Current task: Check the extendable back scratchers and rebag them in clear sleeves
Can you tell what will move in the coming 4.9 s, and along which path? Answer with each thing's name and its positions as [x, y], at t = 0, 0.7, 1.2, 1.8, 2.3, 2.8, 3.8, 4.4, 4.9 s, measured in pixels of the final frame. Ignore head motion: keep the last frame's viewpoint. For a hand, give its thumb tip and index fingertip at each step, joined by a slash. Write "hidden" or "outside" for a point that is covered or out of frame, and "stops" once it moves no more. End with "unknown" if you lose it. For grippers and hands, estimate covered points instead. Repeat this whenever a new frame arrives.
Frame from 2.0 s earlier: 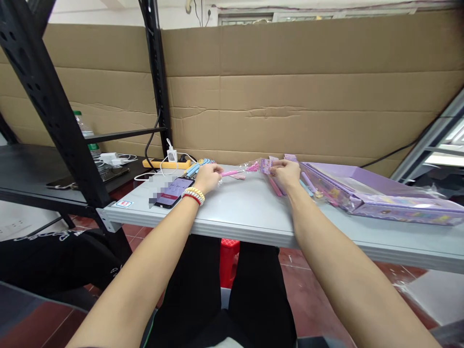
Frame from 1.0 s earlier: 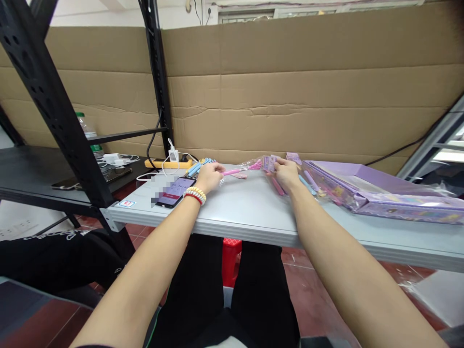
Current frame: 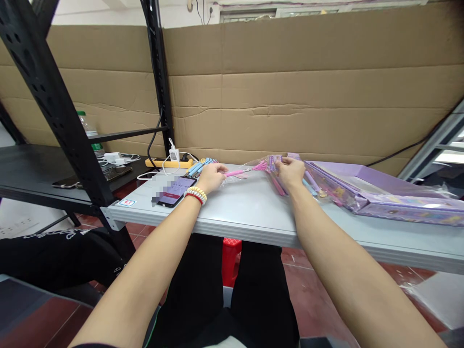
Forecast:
pink back scratcher: [245, 170] [246, 171] [246, 171] [245, 167] [227, 161] [237, 157] hidden hidden hidden
clear sleeve with purple header: [251, 167] [253, 168] [254, 167] [248, 163] [225, 154] [236, 150] [292, 172] [297, 174] [297, 174]
left hand: [224, 178]/[228, 172] [224, 179]/[228, 173] [227, 180]/[229, 178] [239, 191]/[237, 183] [237, 178]/[227, 173] [241, 174]/[236, 179] [229, 186]/[230, 189] [221, 179]/[215, 176] [214, 180]/[211, 175]
right hand: [276, 162]/[276, 161] [275, 162]/[274, 162] [274, 156]/[280, 157] [234, 180]/[239, 180] [225, 187]/[238, 185] [227, 184]/[244, 186] [288, 176]/[303, 181] [247, 178]/[250, 181] [250, 179]/[253, 183]

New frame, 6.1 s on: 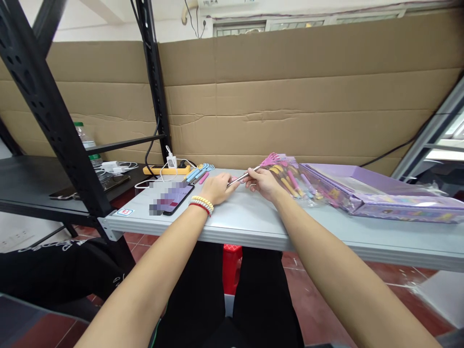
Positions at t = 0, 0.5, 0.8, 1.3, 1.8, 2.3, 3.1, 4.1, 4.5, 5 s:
pink back scratcher handle: [204, 178] [204, 178] [204, 178] [204, 178] [204, 178] [212, 177] [223, 176] [229, 176] stops
left hand: [238, 182]/[230, 183] [227, 183]/[223, 180] [229, 183]/[223, 180] [232, 183]/[227, 186] [232, 188]/[229, 189] [218, 178]/[211, 175] [218, 180]/[222, 177] [229, 175]/[234, 175] [233, 176]/[228, 184] [231, 179]/[228, 180]
right hand: [244, 167]/[246, 175] [255, 163]/[249, 166] [258, 163]/[253, 168] [258, 157]/[248, 168] [248, 167]/[246, 169] [254, 162]/[255, 172] [261, 161]/[258, 167] [265, 163]/[262, 168] [262, 162]/[259, 167] [278, 159]/[270, 166]

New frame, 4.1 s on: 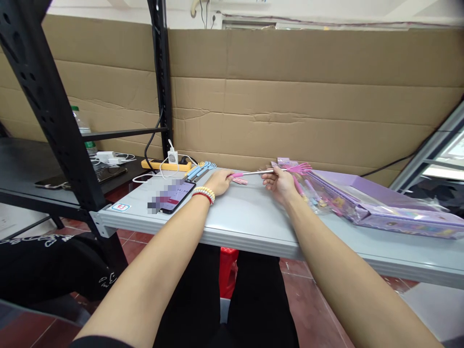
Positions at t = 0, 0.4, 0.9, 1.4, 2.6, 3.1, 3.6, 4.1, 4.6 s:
left hand: [233, 175]/[238, 176] [238, 176]/[231, 184] [234, 180]/[231, 181] [226, 173]/[221, 174] [220, 184]/[215, 180] unknown
right hand: [271, 165]/[268, 170] [269, 164]/[265, 170] [284, 163]/[276, 169] [297, 158]/[278, 168] [282, 172]/[284, 173] [281, 170]/[282, 170] [280, 165]/[279, 173] [274, 168]/[273, 172] [267, 167]/[262, 176]

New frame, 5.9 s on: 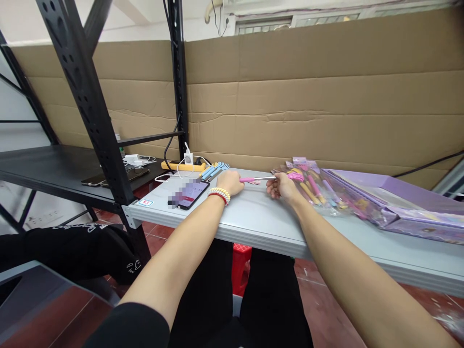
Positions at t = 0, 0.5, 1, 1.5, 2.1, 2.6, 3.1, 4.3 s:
pink back scratcher handle: [246, 180] [247, 179] [246, 178] [248, 178] [248, 179] [252, 179] [247, 180] [263, 162]
left hand: [241, 183]/[238, 184] [241, 181]/[238, 182] [241, 182]/[239, 183] [257, 178]/[242, 186] [259, 177]/[246, 187] [264, 179]/[256, 187] [255, 182]/[240, 188] [248, 119]/[248, 140]
right hand: [274, 175]/[268, 183] [273, 175]/[264, 184] [274, 174]/[263, 182] [276, 172]/[267, 182] [278, 163]/[267, 183] [285, 160]/[271, 181] [294, 159]/[287, 171] [268, 183]/[264, 185]

